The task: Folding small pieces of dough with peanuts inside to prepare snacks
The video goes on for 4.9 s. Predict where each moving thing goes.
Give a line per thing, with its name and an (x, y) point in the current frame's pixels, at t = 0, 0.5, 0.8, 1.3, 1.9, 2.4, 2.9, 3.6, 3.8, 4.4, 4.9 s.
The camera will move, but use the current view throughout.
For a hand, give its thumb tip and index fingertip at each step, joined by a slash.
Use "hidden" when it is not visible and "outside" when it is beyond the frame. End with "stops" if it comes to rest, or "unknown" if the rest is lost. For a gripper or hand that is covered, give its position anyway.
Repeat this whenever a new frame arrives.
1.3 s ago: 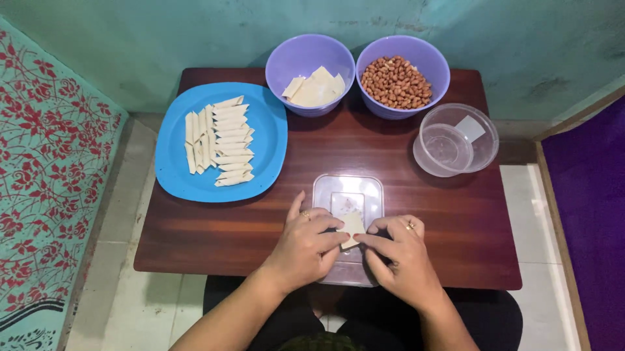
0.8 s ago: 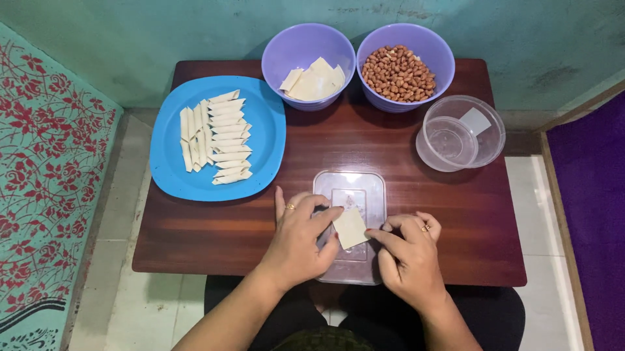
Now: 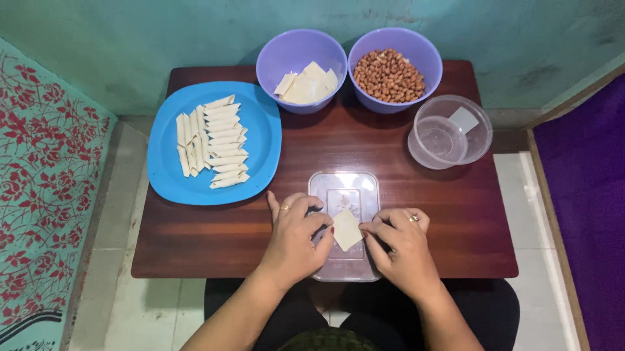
pinch of peanuts: hidden hidden hidden hidden (390, 80) (343, 244) (341, 240) hidden hidden hidden hidden
left hand: (328, 231)/(331, 229) (325, 226)/(333, 219) (326, 222)/(334, 213) (325, 217)/(332, 210) (321, 219)/(332, 215) (325, 246)/(339, 228) (329, 243)/(340, 234) (341, 267)/(337, 240) (340, 264)/(332, 243) (337, 263)/(333, 245) (344, 261)/(336, 250)
right hand: (364, 233)/(360, 229) (381, 227)/(370, 211) (418, 76)/(402, 77) (377, 65)/(364, 72) (390, 83)/(387, 82) (347, 244)/(344, 242) (351, 241)/(347, 241) (356, 242)/(350, 238) (355, 245)/(350, 241) (356, 255)/(355, 255) (351, 258)/(349, 252)

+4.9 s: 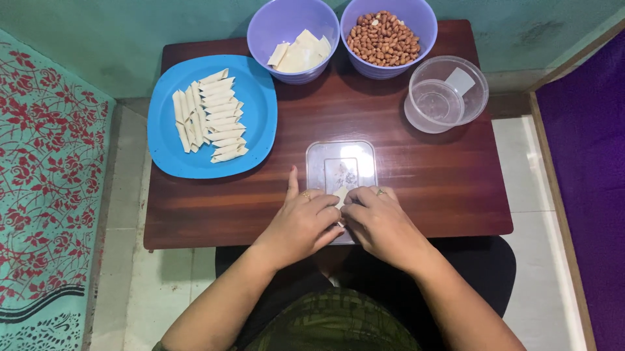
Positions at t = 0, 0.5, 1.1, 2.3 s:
left hand: (343, 228)/(335, 218) (338, 221)/(332, 223) (343, 221)/(338, 217) (337, 211)/(335, 212)

